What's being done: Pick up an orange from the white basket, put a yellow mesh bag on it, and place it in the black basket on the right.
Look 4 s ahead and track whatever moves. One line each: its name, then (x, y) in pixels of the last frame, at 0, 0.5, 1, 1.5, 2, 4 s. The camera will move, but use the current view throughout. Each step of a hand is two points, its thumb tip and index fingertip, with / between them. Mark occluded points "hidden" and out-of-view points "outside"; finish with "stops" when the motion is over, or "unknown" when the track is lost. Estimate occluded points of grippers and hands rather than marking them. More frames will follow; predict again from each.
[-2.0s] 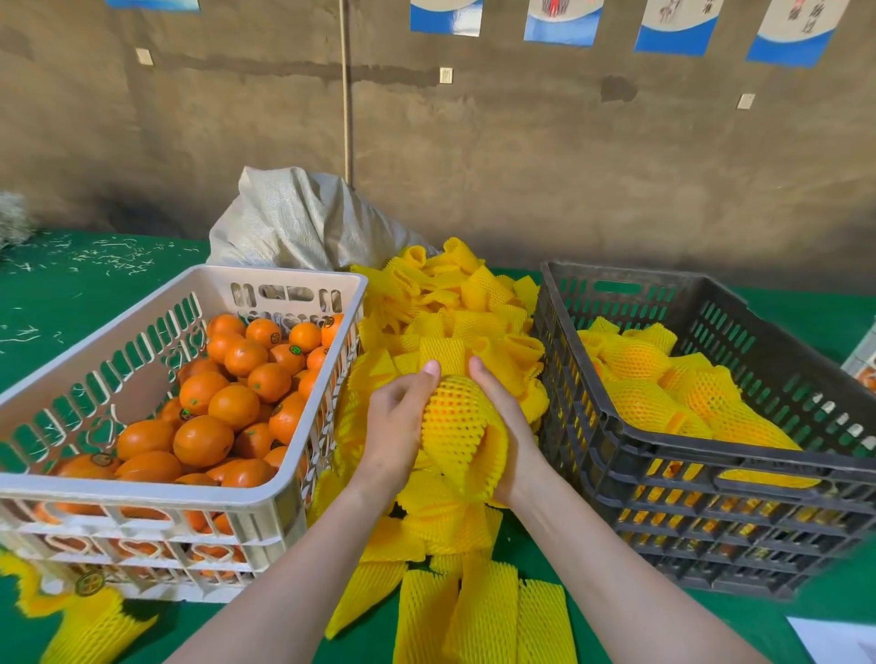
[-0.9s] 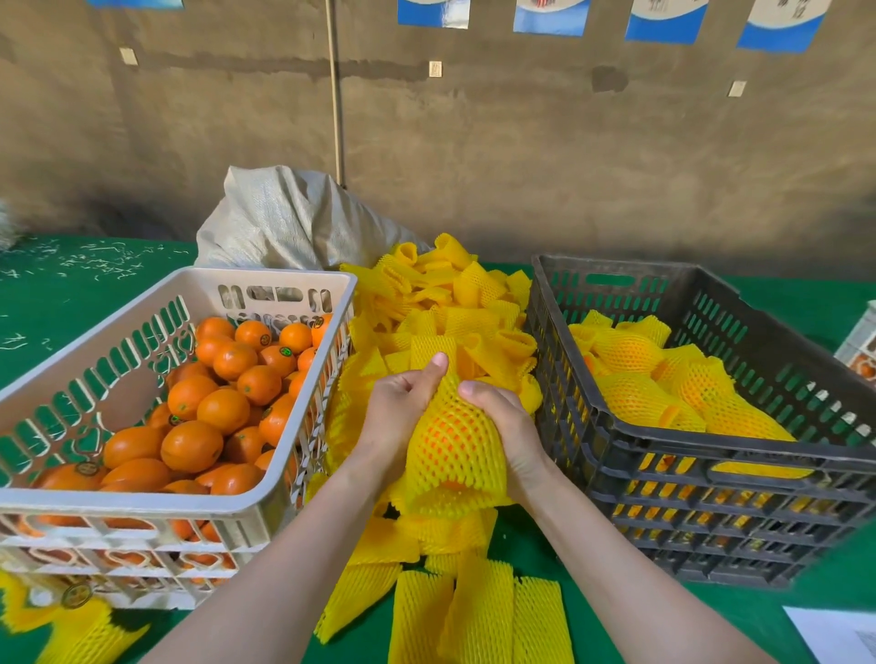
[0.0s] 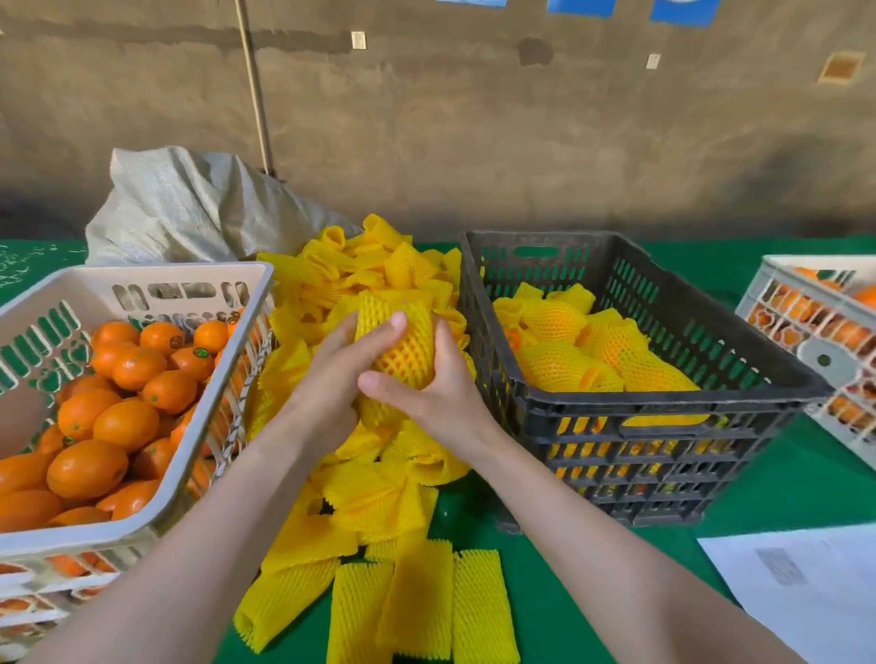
orange in yellow mesh sleeve: (397, 349) (571, 269) (561, 325) hidden hidden hidden
yellow mesh sleeve: hidden hidden hidden hidden (382, 513) (123, 394)
left hand: (398, 318)/(396, 303) (545, 324)/(548, 316) (572, 360)/(565, 352) (434, 321)/(445, 314) (307, 400)/(314, 386) (110, 450)/(135, 411)
right hand: (363, 376)/(396, 310) (545, 292)/(584, 257) (578, 349)/(580, 309) (456, 314)/(449, 297) (353, 490)/(364, 476) (123, 357)/(96, 376)

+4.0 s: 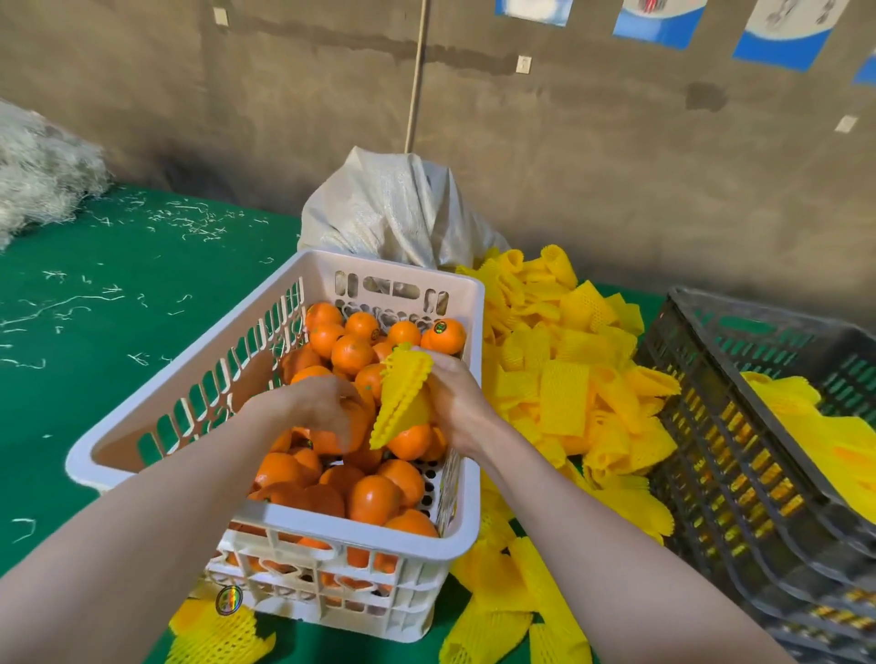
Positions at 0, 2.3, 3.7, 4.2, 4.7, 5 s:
yellow mesh sleeve: (401, 394) (582, 469) (640, 484) (663, 484) (663, 483) (660, 492)
orange: (341, 426) (601, 406) (641, 476) (660, 486) (664, 474) (663, 481)
left hand: (351, 436)/(364, 400) (580, 359)/(570, 362) (618, 389)/(597, 420) (642, 397)/(617, 431) (661, 417)/(657, 443) (663, 435)/(665, 452)
right hand: (403, 359)/(387, 372) (604, 412)/(601, 406) (668, 410)/(643, 409) unknown

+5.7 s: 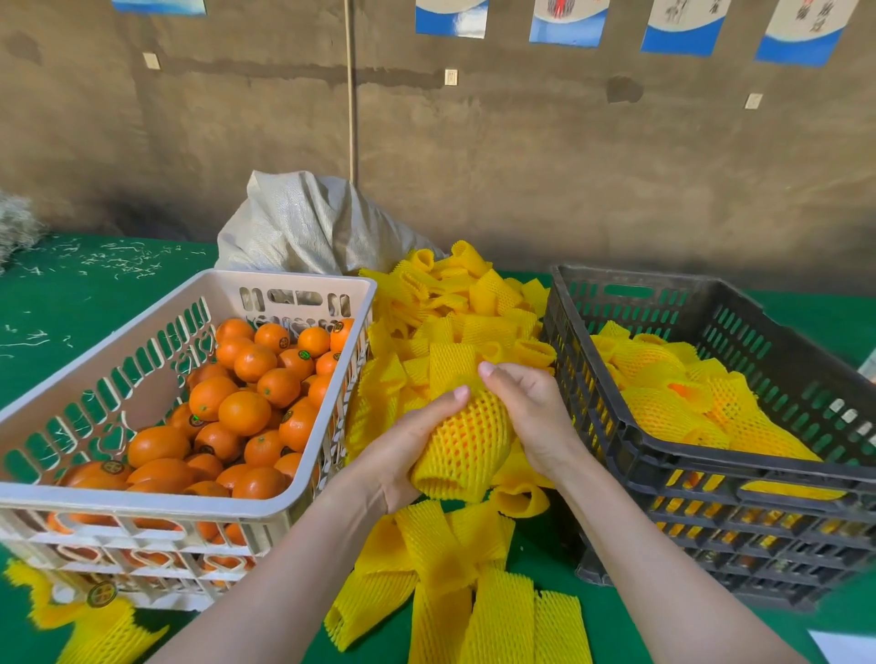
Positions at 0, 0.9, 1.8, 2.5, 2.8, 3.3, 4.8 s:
yellow mesh sleeve: (465, 438) (449, 440) (535, 382) (708, 312) (667, 328) (650, 333) (650, 333)
orange: (467, 431) (450, 433) (534, 382) (708, 312) (667, 329) (653, 329) (653, 329)
left hand: (467, 394)/(488, 408) (430, 380)/(446, 388) (504, 327)/(523, 341) (662, 403)/(637, 393) (666, 392)/(645, 391) (671, 391)/(646, 395) (426, 457)/(406, 436)
right hand: (477, 363)/(488, 397) (425, 425)/(453, 383) (509, 404)/(554, 338) (696, 305)/(736, 293) (660, 335)/(685, 314) (666, 339)/(680, 312) (439, 477)/(445, 453)

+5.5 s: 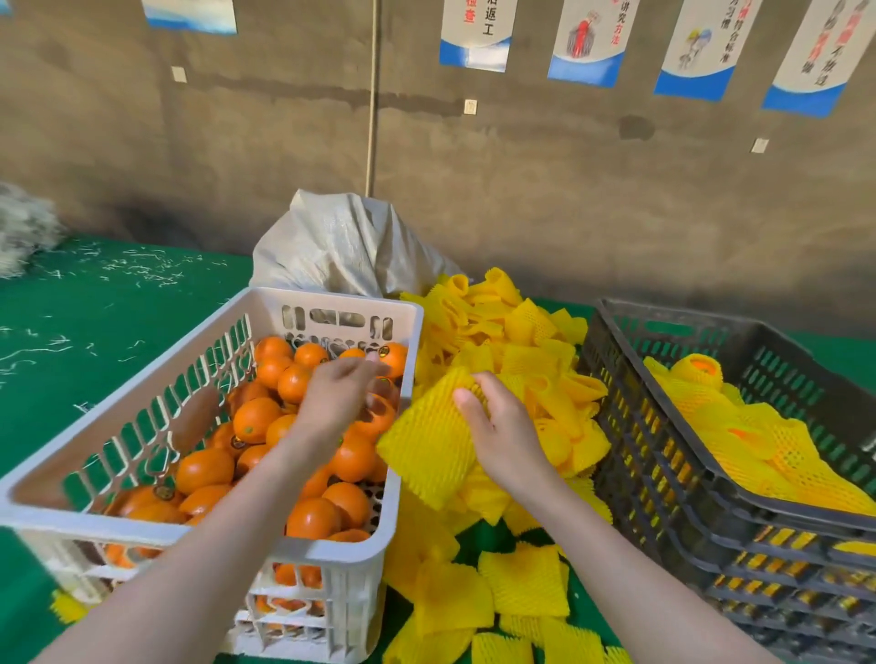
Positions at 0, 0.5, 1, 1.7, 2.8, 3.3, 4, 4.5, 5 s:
yellow mesh sleeve: (433, 438) (328, 435) (350, 430) (501, 479) hidden (606, 451) (606, 464) (571, 470) (555, 451)
orange: hidden hidden (347, 371) (504, 380) (542, 398) (553, 420) (565, 420) (568, 434) (557, 447)
right hand: (454, 386)/(451, 386) (362, 387)/(364, 410) (383, 383)/(386, 410) (522, 410)/(517, 442) unknown

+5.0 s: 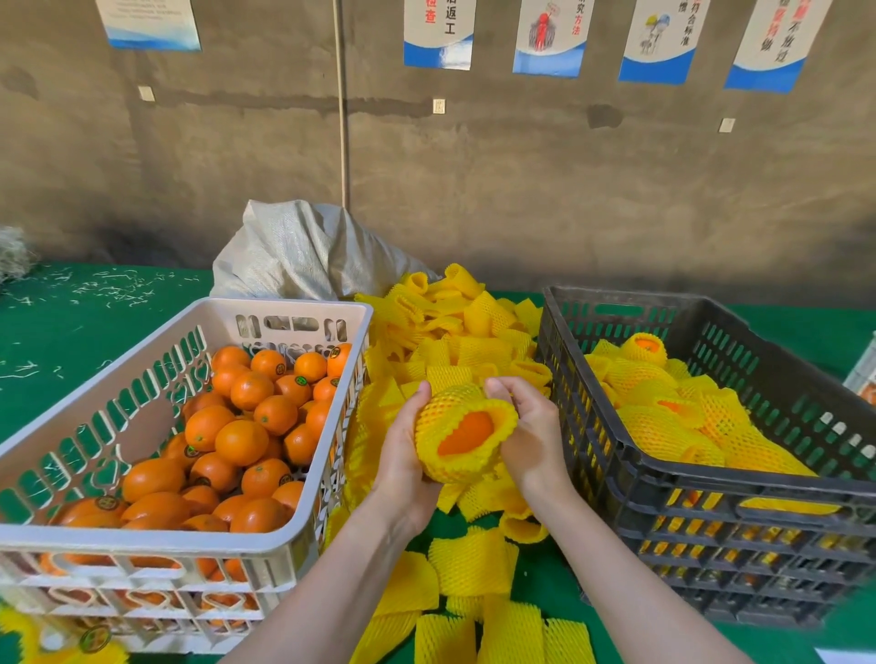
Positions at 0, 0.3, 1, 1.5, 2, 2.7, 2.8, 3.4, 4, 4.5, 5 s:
yellow mesh sleeve: (463, 433) (476, 438) (486, 447) (480, 442) (463, 439) (476, 470) (481, 470) (462, 462) (488, 421) (663, 369) (647, 322)
orange: (464, 429) (466, 431) (478, 439) (478, 444) (464, 438) (476, 460) (480, 460) (462, 458) (487, 418) (668, 367) (645, 325)
left hand: (433, 382)/(466, 390) (429, 374)/(453, 392) (433, 379)/(442, 419) (446, 380)/(445, 414) (420, 371)/(446, 416) (486, 413)/(504, 431) (491, 415)/(508, 433) (470, 399)/(476, 413) (467, 383)/(475, 390) (577, 386)/(588, 381) (637, 425)/(629, 418)
right hand: (489, 377)/(473, 396) (499, 395)/(470, 413) (492, 395)/(466, 400) (486, 392)/(466, 400) (477, 384)/(487, 398) (480, 383)/(493, 421) (479, 384)/(501, 416) (466, 412)/(464, 412) (458, 440)/(482, 375) (633, 372)/(682, 333) (627, 319)/(651, 301)

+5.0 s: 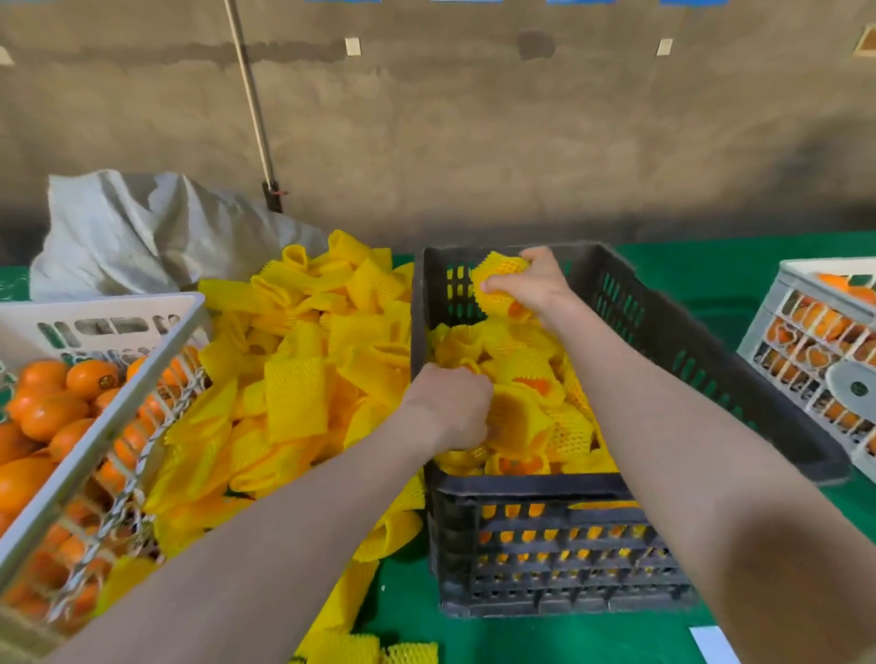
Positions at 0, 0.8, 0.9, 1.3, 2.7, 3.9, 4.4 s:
yellow mesh sleeve: (502, 283) (457, 318) (457, 314) (444, 318) hidden hidden hidden
orange: (505, 288) (459, 321) (459, 317) hidden hidden hidden hidden
yellow mesh sleeve: hidden hidden hidden hidden (252, 534) outside outside
left hand: (482, 412)/(474, 405) (489, 392)/(479, 389) (499, 395)/(483, 387) (490, 387)/(492, 381) (151, 502)/(169, 468) unknown
right hand: (479, 283)/(514, 257) (462, 333)/(462, 287) (457, 331)/(457, 292) (443, 276)/(459, 251) (254, 535)/(271, 511) outside (6, 468)/outside

